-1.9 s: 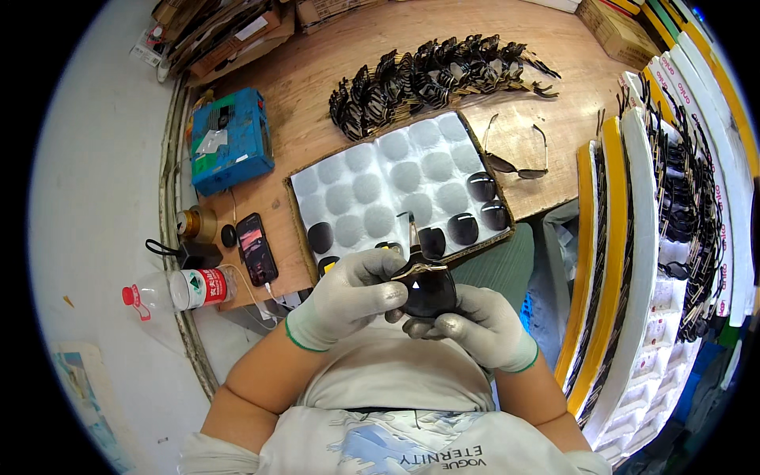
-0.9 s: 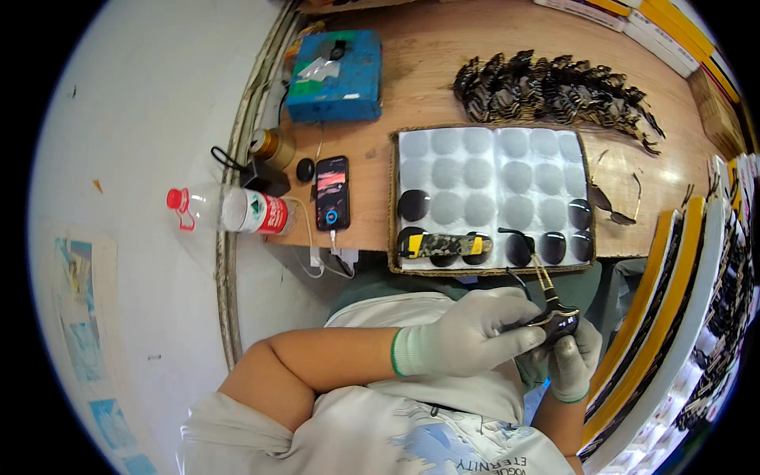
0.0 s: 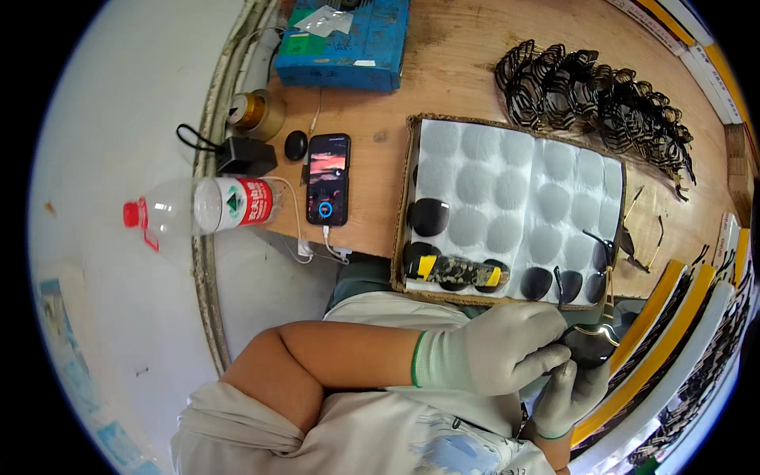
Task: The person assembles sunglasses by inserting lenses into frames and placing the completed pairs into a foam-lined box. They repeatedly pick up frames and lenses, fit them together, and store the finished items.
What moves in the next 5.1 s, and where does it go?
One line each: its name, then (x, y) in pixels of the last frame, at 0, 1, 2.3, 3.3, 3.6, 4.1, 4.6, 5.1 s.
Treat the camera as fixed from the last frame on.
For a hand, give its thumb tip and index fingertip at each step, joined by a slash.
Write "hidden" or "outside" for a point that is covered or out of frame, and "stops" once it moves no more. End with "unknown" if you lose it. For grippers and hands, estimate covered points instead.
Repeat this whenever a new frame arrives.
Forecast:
black and gold sunglasses: (590, 343) (620, 282) (640, 246) stops
black and gold sunglasses frame: hidden hidden hidden hidden (500, 98) (431, 52) (501, 280) (480, 338)
dark sunglass lens: (429, 217) (429, 217) (429, 217) (441, 225) (534, 290) (547, 269) (519, 313) (467, 326)
left hand: (555, 359)/(558, 339) (490, 360)/(506, 328) (391, 258)/(383, 240) (381, 251)/(376, 224) (506, 96)/(486, 91) (439, 29)/(438, 33) (468, 301)/(474, 254) (454, 368)/(477, 314)
right hand: (567, 364)/(577, 330) (612, 302)/(621, 281) (619, 265)/(634, 252) (435, 243)/(446, 228) (522, 295)/(534, 271) (548, 298)/(563, 271) (529, 335)/(555, 292) (506, 354)/(494, 344)

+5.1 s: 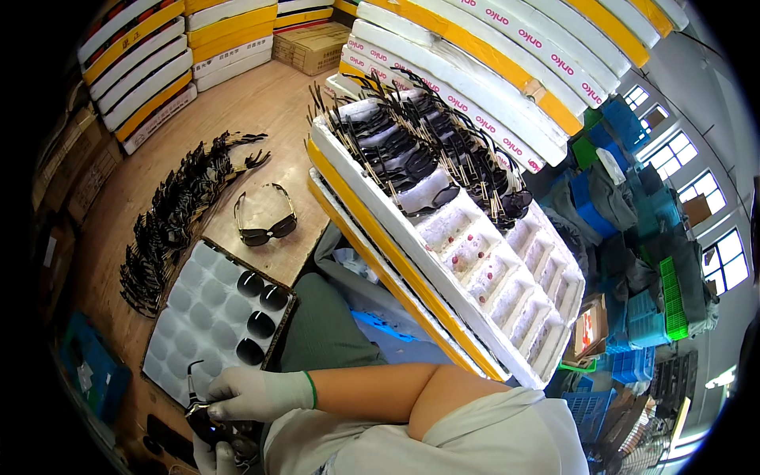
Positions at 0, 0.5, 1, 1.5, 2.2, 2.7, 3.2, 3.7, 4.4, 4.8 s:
black and gold sunglasses frame: (208, 422) (208, 405) (214, 382) (194, 390) (302, 297) (281, 285) (219, 383) (228, 389) (225, 371) (231, 348)
dark sunglass lens: (207, 424) (204, 410) (205, 388) (187, 394) (304, 304) hidden hidden hidden hidden hidden
dark sunglass lens: (249, 284) (249, 284) (249, 284) (249, 284) (249, 284) (221, 296) (216, 381) (225, 389) (223, 370) (228, 348)
left hand: (219, 444)/(210, 414) (212, 426)/(207, 402) (219, 404)/(224, 392) (213, 402)/(191, 370) (236, 293)/(222, 288) (229, 304)/(221, 302) (197, 387)/(196, 371) (213, 403)/(225, 385) (224, 384)/(228, 375) (227, 369)/(232, 359)
right hand: (217, 414)/(225, 414) (222, 402)/(229, 402) (228, 381)/(237, 382) (224, 396)/(226, 389) (309, 318)/(302, 295) (291, 317)/(281, 291) (252, 396)/(246, 391) (252, 397)/(254, 401) (248, 385)/(256, 379) (250, 374)/(234, 355)

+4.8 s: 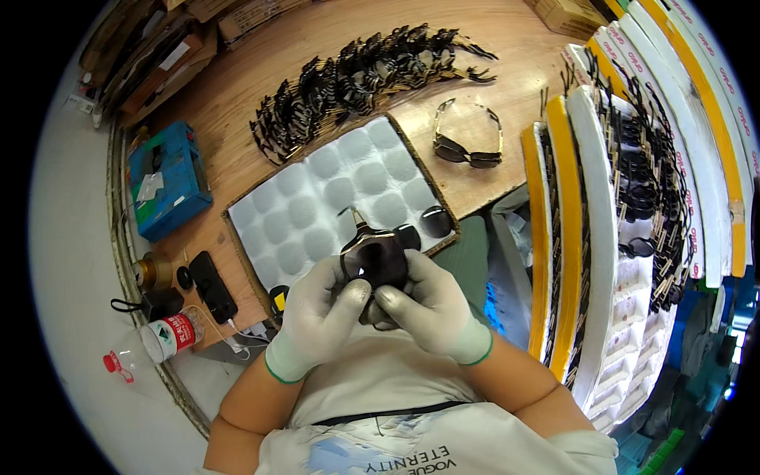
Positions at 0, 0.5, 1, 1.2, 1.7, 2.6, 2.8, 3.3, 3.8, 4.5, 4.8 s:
black and gold sunglasses: (467, 153) (467, 153) (467, 153) (467, 153) (467, 153) (467, 153) (467, 153) (467, 153) (467, 153) (461, 151) (493, 223)
black and gold sunglasses: (468, 150) (468, 150) (468, 150) (468, 150) (468, 150) (468, 150) (468, 150) (468, 150) (468, 150) (462, 146) (485, 217)
black and gold sunglasses frame: (374, 261) (368, 289) (455, 197) (461, 161) (451, 156) (474, 160) (474, 160) (474, 160) (474, 160) (457, 157) (482, 229)
dark sunglass lens: (375, 262) (368, 288) hidden hidden hidden hidden hidden hidden hidden hidden hidden
dark thin-rimmed sunglasses: (634, 248) (634, 248) (634, 248) (634, 248) (634, 248) (634, 248) (630, 249) (664, 352) (649, 358) (644, 374) (644, 374)
left hand: (357, 283)/(364, 271) (351, 314)/(359, 290) (351, 307)/(348, 283) (367, 315)/(368, 289) (351, 303)/(356, 282) (374, 322)/(381, 307) (377, 326)/(387, 311) (385, 332)/(393, 320) (403, 338)/(407, 317) (312, 343)/(311, 327) (343, 328)/(346, 313)
right hand: (382, 304)/(372, 269) (388, 342)/(359, 283) (462, 211)/(456, 180) (469, 166)/(468, 151) (454, 164)/(458, 149) (615, 259)/(615, 242) (613, 258)/(614, 250) (662, 357)/(670, 352) (644, 362)/(662, 346) (441, 159)/(450, 149) (483, 236)/(488, 214)

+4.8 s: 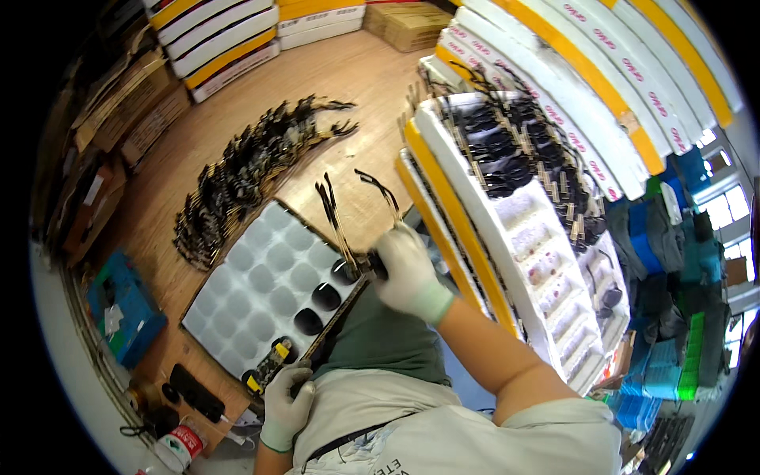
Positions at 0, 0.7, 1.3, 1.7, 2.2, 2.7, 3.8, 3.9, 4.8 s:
black and gold sunglasses: (375, 258) (505, 212) (524, 206) stops
black and gold sunglasses: (375, 253) (504, 208) (523, 203) stops
black and gold sunglasses frame: (378, 264) (505, 217) (527, 212) stops
bunch of black and gold sunglasses: (588, 230) (588, 230) (588, 230) (588, 230) (588, 230) (588, 230) (579, 238) (585, 237) (374, 346)
left hand: (308, 387)/(306, 374) (322, 379)/(322, 366) (346, 362)/(347, 352) (346, 364)/(345, 356) (335, 367)/(336, 358) (348, 365)/(346, 353) (343, 364)/(343, 354) (344, 365)/(344, 356) (368, 352)/(383, 316)
right hand: (382, 268)/(377, 250) (513, 229)/(504, 204) (577, 251)/(576, 227) (485, 214)/(530, 163) (497, 191)/(524, 162) (615, 217)/(622, 214) (585, 251)/(576, 233) (591, 251)/(582, 234) (387, 387)/(358, 355)

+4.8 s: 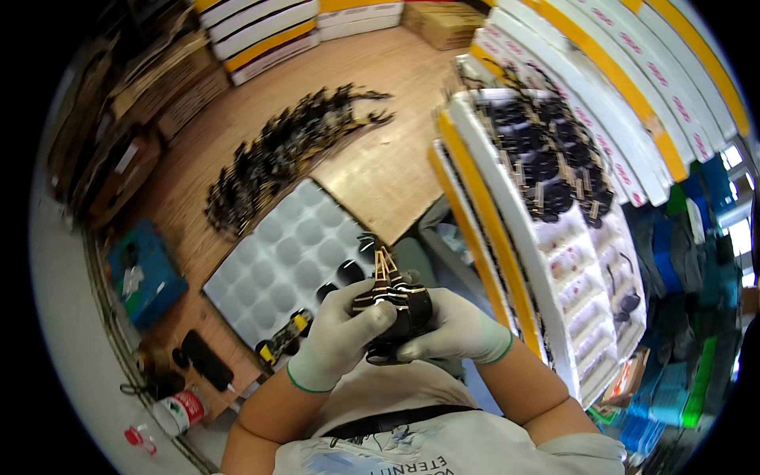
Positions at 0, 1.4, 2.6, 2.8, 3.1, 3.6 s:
bunch of black and gold sunglasses: (397, 309) (338, 324) (363, 297) (364, 293) (359, 310) (342, 360)
left hand: (392, 310)/(408, 285) (331, 334)/(344, 288) (320, 319)/(343, 309) (327, 315)/(344, 319) (318, 338)/(322, 334) (322, 336)/(360, 331)
right hand: (404, 354)/(379, 321) (354, 357)/(341, 335) (375, 289)/(367, 280) (371, 290)/(364, 284) (365, 339)/(351, 322) (352, 385)/(332, 372)

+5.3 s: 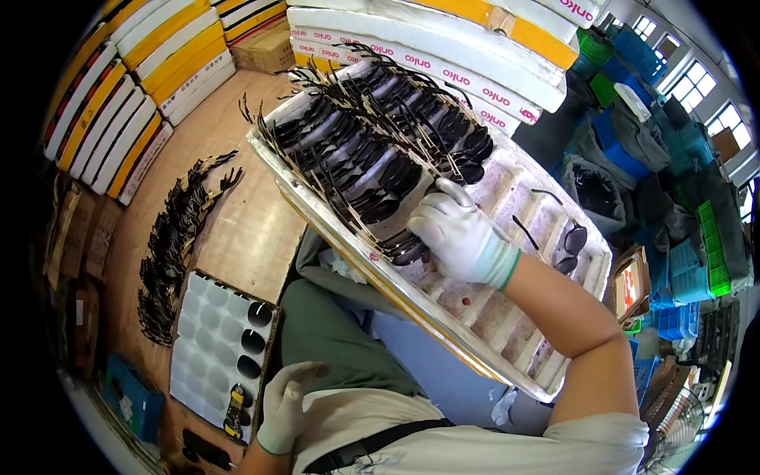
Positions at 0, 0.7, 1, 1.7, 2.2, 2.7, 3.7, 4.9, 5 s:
bunch of black and gold sunglasses: (412, 241) (411, 218) stops
bunch of black and gold sunglasses: (471, 156) (471, 156) (468, 164) (456, 316) (252, 414) (247, 416) (230, 353) (233, 418) (240, 420)
left hand: (294, 383)/(313, 365) (279, 373)/(303, 362) (291, 370)/(309, 364) (285, 397)/(288, 349) (220, 399)/(234, 376) (220, 432)/(232, 393) (178, 431)/(178, 410) (212, 416)/(224, 400) (230, 429)/(232, 398)
right hand: (436, 242)/(414, 224) (504, 182)/(479, 148) (485, 178)/(457, 147) (449, 307)/(425, 274) (271, 442)/(245, 411) (271, 429)/(260, 424) (275, 370)/(262, 353) (264, 419)/(225, 386) (270, 425)/(235, 401)

